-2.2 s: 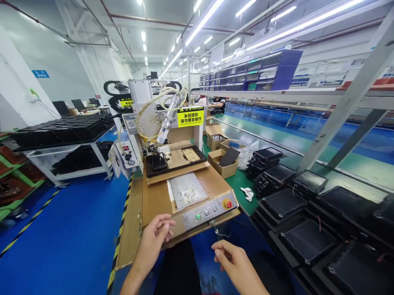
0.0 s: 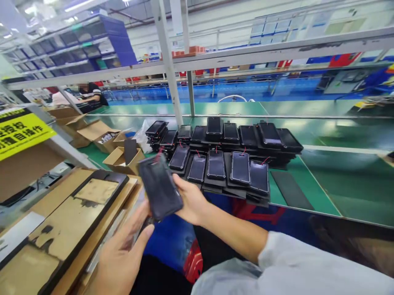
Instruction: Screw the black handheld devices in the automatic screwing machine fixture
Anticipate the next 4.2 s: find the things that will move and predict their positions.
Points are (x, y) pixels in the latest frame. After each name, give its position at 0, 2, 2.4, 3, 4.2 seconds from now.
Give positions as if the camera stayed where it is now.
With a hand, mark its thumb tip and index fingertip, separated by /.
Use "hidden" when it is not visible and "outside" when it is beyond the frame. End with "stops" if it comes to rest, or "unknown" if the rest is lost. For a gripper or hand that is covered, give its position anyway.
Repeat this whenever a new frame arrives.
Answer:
black handheld device: (160, 188) hidden hidden (36, 255) outside
black handheld device: (179, 157) (40, 292) outside (22, 293) (43, 271)
left hand: (147, 221)/(141, 203) (58, 270)/(36, 285) (45, 281)/(40, 290) outside outside

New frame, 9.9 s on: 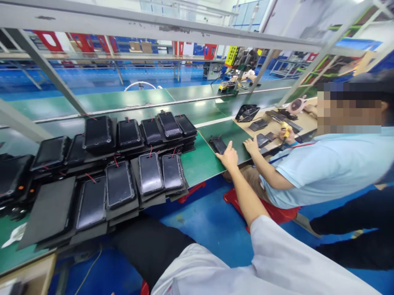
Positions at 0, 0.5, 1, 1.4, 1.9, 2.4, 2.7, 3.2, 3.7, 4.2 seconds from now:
black handheld device: (172, 171) (172, 171) (172, 170) (171, 169) (180, 164) (166, 206) outside outside outside outside
black foam sheet: hidden hidden hidden hidden hidden (137, 237) outside outside outside hidden
right hand: (217, 154)/(232, 142) (177, 168)/(184, 172) (173, 182)/(182, 177) (175, 176)/(181, 179) (186, 168)/(185, 169) (162, 237)/(152, 212) outside unknown

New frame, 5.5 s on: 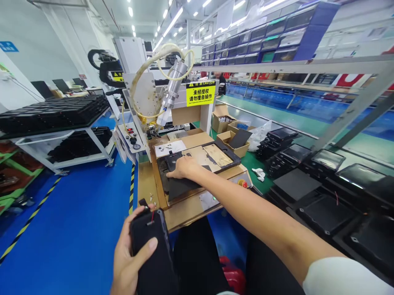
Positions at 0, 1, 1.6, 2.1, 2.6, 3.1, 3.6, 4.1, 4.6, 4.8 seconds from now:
black handheld device: (174, 168) (274, 195) (291, 212) (286, 212) (288, 211) (285, 208) (284, 208) (283, 206) (297, 216) (306, 227)
black handheld device: (152, 252) (187, 175) (193, 180) (190, 181) (185, 173) (182, 168) (182, 165) (186, 163) (198, 162) (198, 162)
black foam sheet: hidden (313, 252) (331, 272) (325, 271) (322, 266) (316, 261) (311, 254) (314, 260) (333, 281) outside
left hand: (156, 235)/(141, 208) (181, 160)/(177, 155) (186, 167)/(181, 161) (181, 169)/(179, 161) (178, 164)/(176, 156) (178, 162)/(173, 153) (178, 166)/(174, 158) (181, 173)/(177, 163) (183, 178)/(179, 166) (188, 185)/(183, 171)
right hand: (165, 177)/(179, 167) (266, 200)/(264, 208) (282, 211)/(276, 222) (281, 212)/(271, 218) (283, 210)/(272, 215) (280, 207)/(275, 219) (282, 207)/(269, 211) (278, 208)/(267, 213) (288, 222)/(274, 226) (293, 232)/(282, 235)

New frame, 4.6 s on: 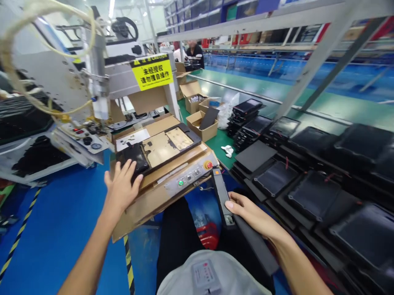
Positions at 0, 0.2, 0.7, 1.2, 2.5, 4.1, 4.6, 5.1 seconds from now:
black handheld device: (223, 198) (231, 205) (234, 214) (229, 210) (235, 221) hidden hidden hidden
black foam sheet: (255, 244) (264, 253) (267, 269) (251, 276) (248, 203) hidden hidden hidden
left hand: (141, 174)/(137, 162) (144, 180)/(140, 166) (199, 197)/(196, 197) (221, 211)/(222, 204) (225, 213)/(226, 201) (306, 257)/(300, 251) unknown
right hand: (226, 201)/(222, 203) (232, 208)/(230, 209) (235, 221)/(238, 217) (227, 232)/(237, 215) (248, 208)/(244, 203) unknown

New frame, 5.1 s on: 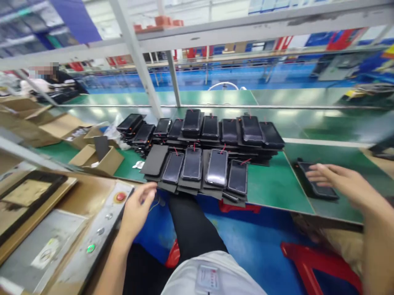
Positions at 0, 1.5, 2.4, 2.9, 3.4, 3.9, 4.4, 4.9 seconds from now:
black handheld device: (192, 162) (192, 162) (195, 158) (194, 165) (187, 168) (109, 259) (91, 251) outside
black foam sheet: (155, 160) (208, 213) (199, 196) (211, 190) (214, 188) (171, 229) (190, 164) (177, 179)
right hand: (316, 158)/(308, 171) (222, 201)/(213, 198) (210, 186)/(204, 183) (207, 189)/(202, 184) (203, 195)/(202, 182) (143, 242)/(139, 240) (174, 166)/(176, 164) (137, 199)/(144, 188)

